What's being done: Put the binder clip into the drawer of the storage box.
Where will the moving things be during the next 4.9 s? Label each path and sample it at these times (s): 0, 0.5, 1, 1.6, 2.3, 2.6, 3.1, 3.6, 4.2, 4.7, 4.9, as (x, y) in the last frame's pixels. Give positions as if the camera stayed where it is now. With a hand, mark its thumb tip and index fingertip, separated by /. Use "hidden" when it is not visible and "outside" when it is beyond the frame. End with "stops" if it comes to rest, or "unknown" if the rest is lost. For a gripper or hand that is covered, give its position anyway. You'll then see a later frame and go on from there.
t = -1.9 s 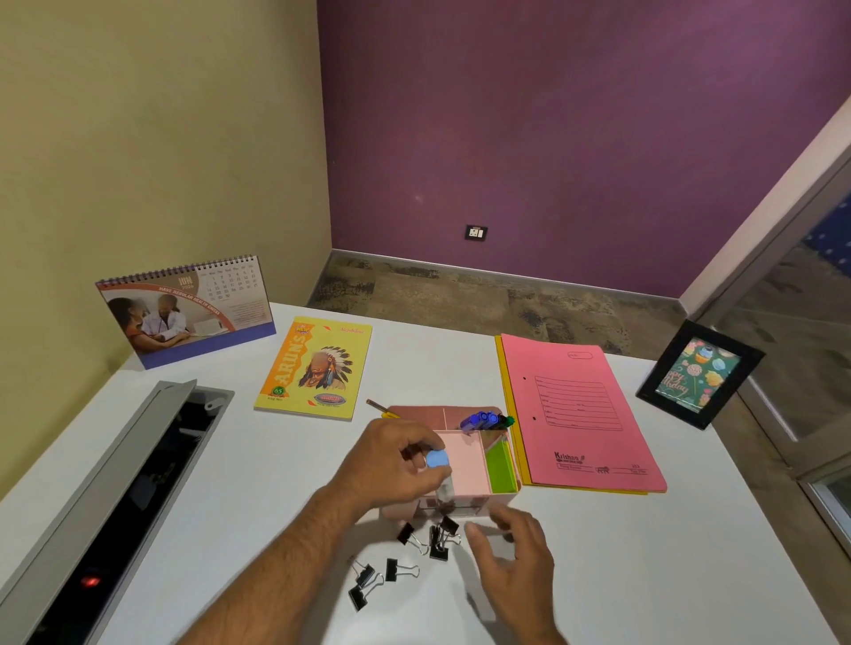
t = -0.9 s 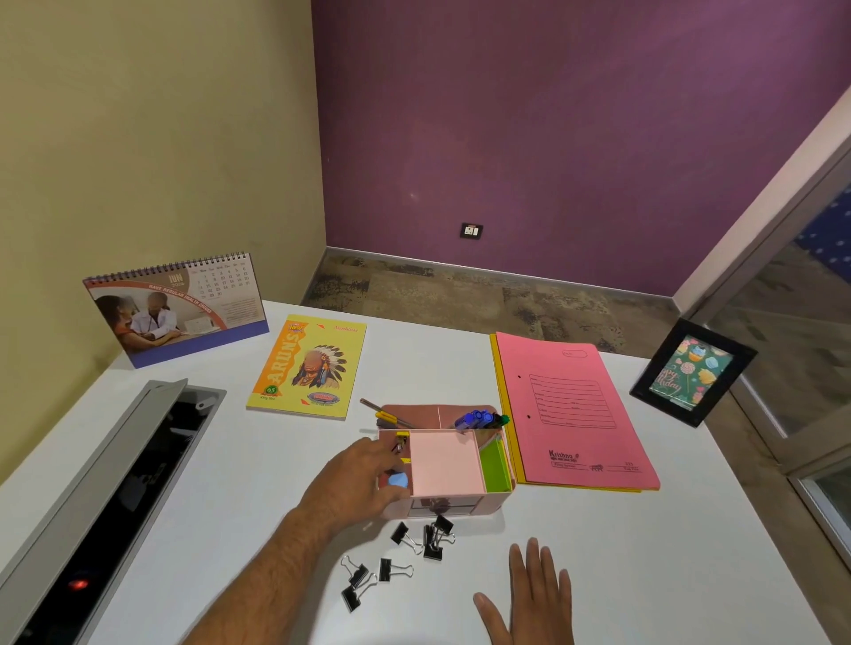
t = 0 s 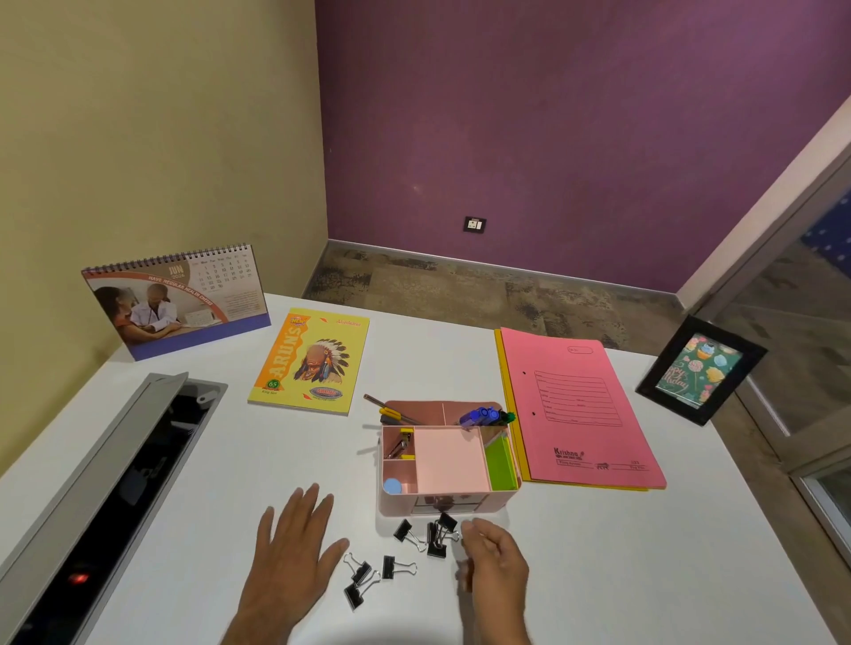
clear plastic drawer: (449, 503) (447, 501) (448, 514) (445, 523) stops
black binder clip: (360, 572) (360, 572) (360, 572) (360, 572) hidden hidden hidden (387, 586) (382, 588) (431, 554) (455, 532)
black binder clip: (391, 567) (391, 567) (391, 567) (391, 567) (401, 590) (406, 600) (414, 614) (411, 599) stops
black binder clip: (403, 531) (403, 531) (403, 531) (403, 531) (406, 531) (420, 559) (439, 573) stops
black binder clip: (447, 523) (447, 523) (447, 523) (447, 523) hidden hidden hidden (460, 583) stops
left hand: (336, 538)/(321, 520) (340, 543)/(326, 507) (340, 542)/(325, 511) (373, 605)/(357, 513) (414, 626)/(401, 548) outside/(410, 565) outside/(435, 564) (398, 607)/(391, 576) (396, 611)/(385, 589) (428, 563)/(429, 536) (413, 570)/(412, 543)
right hand: (460, 524)/(465, 524) (451, 492)/(435, 502) (447, 521)/(431, 531) (410, 610)/(440, 552) (400, 624)/(416, 551) (431, 617)/(431, 585) (439, 625)/(442, 590) (453, 603)/(456, 564) (435, 599)/(438, 565) (437, 564)/(430, 543) (460, 541)/(456, 531)

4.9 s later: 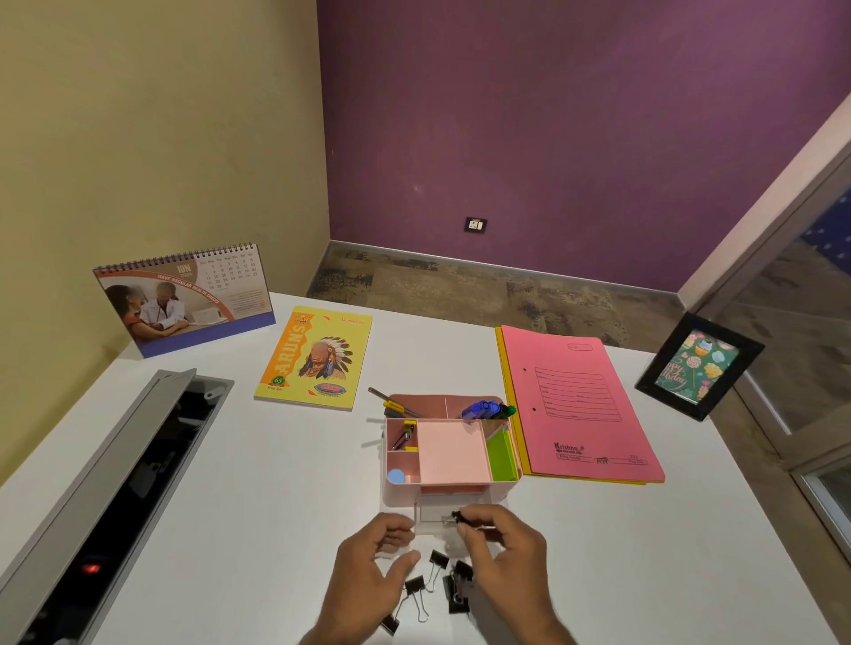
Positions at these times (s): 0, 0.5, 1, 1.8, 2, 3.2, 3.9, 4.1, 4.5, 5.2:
black binder clip: (457, 519) (456, 501) (449, 494) (449, 494) (449, 494) (449, 494) (449, 494) hidden hidden hidden
black binder clip: (415, 586) (416, 586) (419, 570) (468, 483) (462, 493) (462, 489) hidden hidden hidden hidden
black binder clip: (391, 622) (391, 622) (391, 622) (391, 622) (398, 610) (442, 549) (464, 493) stops
black binder clip: (439, 560) (439, 560) (439, 560) (439, 560) (439, 560) hidden (440, 568) (432, 571) (428, 572) (472, 509)
left hand: (417, 559)/(416, 532) (418, 583)/(427, 571) (433, 576)/(430, 571) (424, 613)/(389, 587) (424, 617)/(393, 595) (455, 576)/(440, 547) (433, 563)/(439, 548) (432, 568)/(434, 557) (432, 572)/(441, 563) (457, 575)/(433, 541)
right hand: (463, 530)/(458, 519) (465, 504)/(452, 500) (456, 524)/(453, 515) (475, 518)/(466, 515) (467, 535)/(459, 531) (456, 548)/(442, 537) (486, 544)/(471, 525) (485, 528)/(469, 520) (478, 537)/(463, 526) (480, 520)/(471, 512)

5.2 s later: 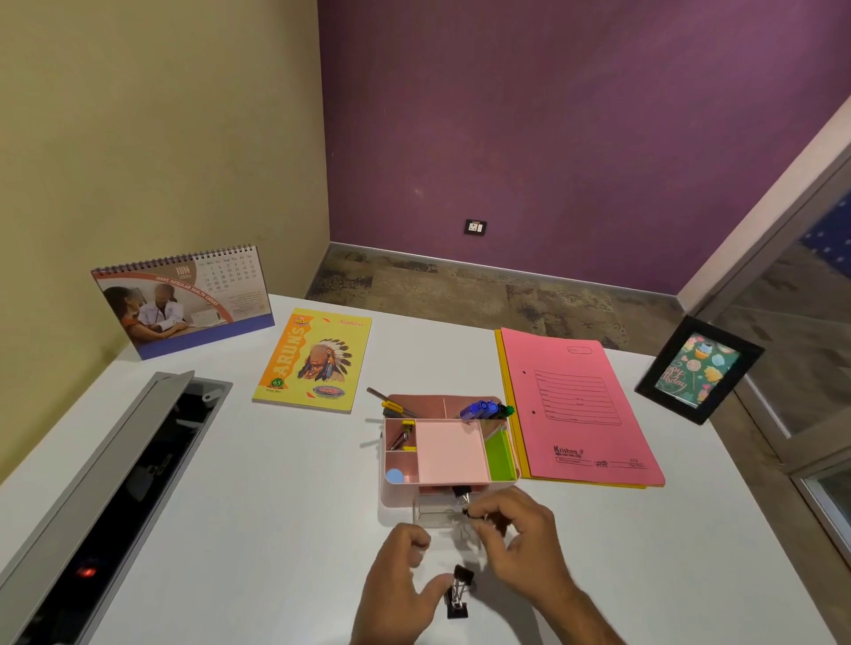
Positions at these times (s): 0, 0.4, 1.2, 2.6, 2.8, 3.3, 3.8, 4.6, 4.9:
black binder clip: (471, 513) (453, 498) (460, 500) hidden hidden hidden hidden hidden hidden
black binder clip: (463, 575) (463, 575) (464, 524) (460, 502) stops
black binder clip: (457, 610) (457, 610) (457, 610) (457, 610) (457, 610) (457, 610) (456, 600) (434, 510) (450, 499)
left hand: (455, 581)/(432, 545) (466, 613)/(460, 546) (465, 591)/(443, 557) (444, 511)/(450, 506) (450, 508)/(450, 501) (450, 522)/(449, 516) (460, 520)/(457, 516) (455, 505)/(460, 500) (443, 523)/(450, 515)
right hand: (479, 524)/(469, 516) (468, 527)/(453, 514) (502, 523)/(486, 518) (464, 586)/(474, 549) (478, 594)/(488, 570) (486, 586)/(502, 557) (441, 637)/(464, 629) (473, 602)/(491, 562) (482, 605)/(499, 574)

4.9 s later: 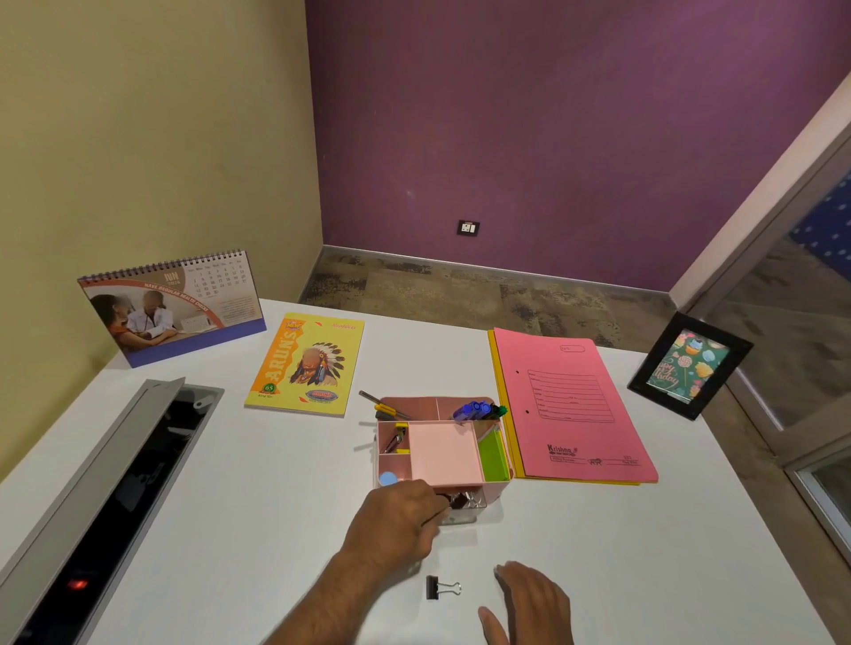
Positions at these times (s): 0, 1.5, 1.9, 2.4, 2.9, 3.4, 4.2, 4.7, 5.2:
black binder clip: (435, 586) (435, 586) (435, 586) (435, 586) (435, 586) (435, 586) (437, 590) (466, 502) (459, 502)
left hand: (437, 525)/(444, 517) (397, 557)/(415, 534) (396, 547)/(415, 528) (417, 525)/(419, 513) (429, 523)/(425, 517) (429, 502)/(438, 490) (435, 596)/(429, 580) (468, 525)/(472, 513) (433, 508)/(454, 494)

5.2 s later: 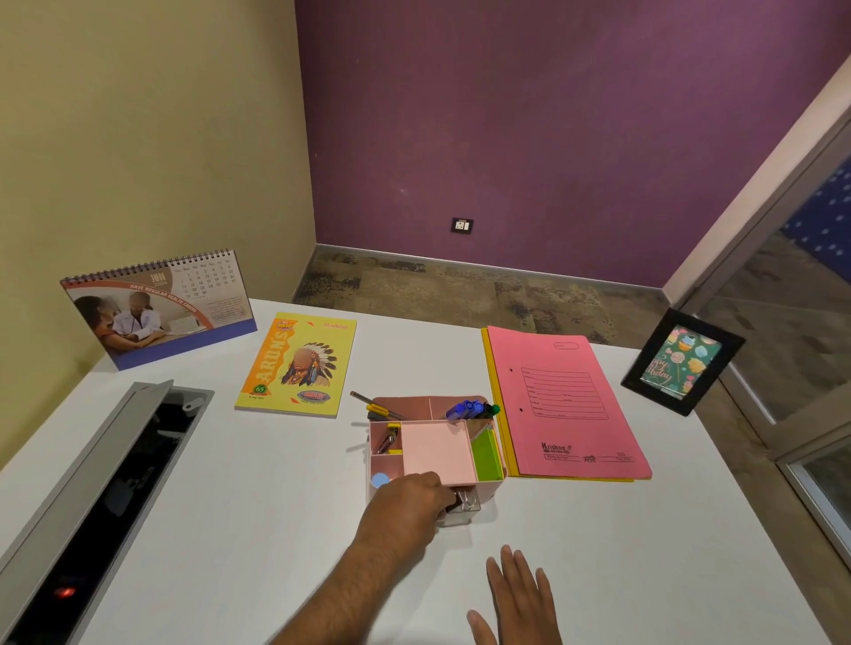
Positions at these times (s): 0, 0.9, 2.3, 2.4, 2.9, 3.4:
pink storage box: (436, 452) (436, 452) (433, 452) (433, 452) (431, 389) (427, 358)
left hand: (426, 509)/(448, 495) (437, 500)/(439, 476) (377, 472)/(375, 451) (370, 474)/(372, 451) (367, 397)/(378, 392) (371, 362)/(387, 359)
right hand: (472, 598)/(490, 558) (472, 598)/(491, 559) (496, 471)/(492, 457) (496, 473)/(492, 458) (489, 405)/(491, 395) (476, 373)/(480, 367)

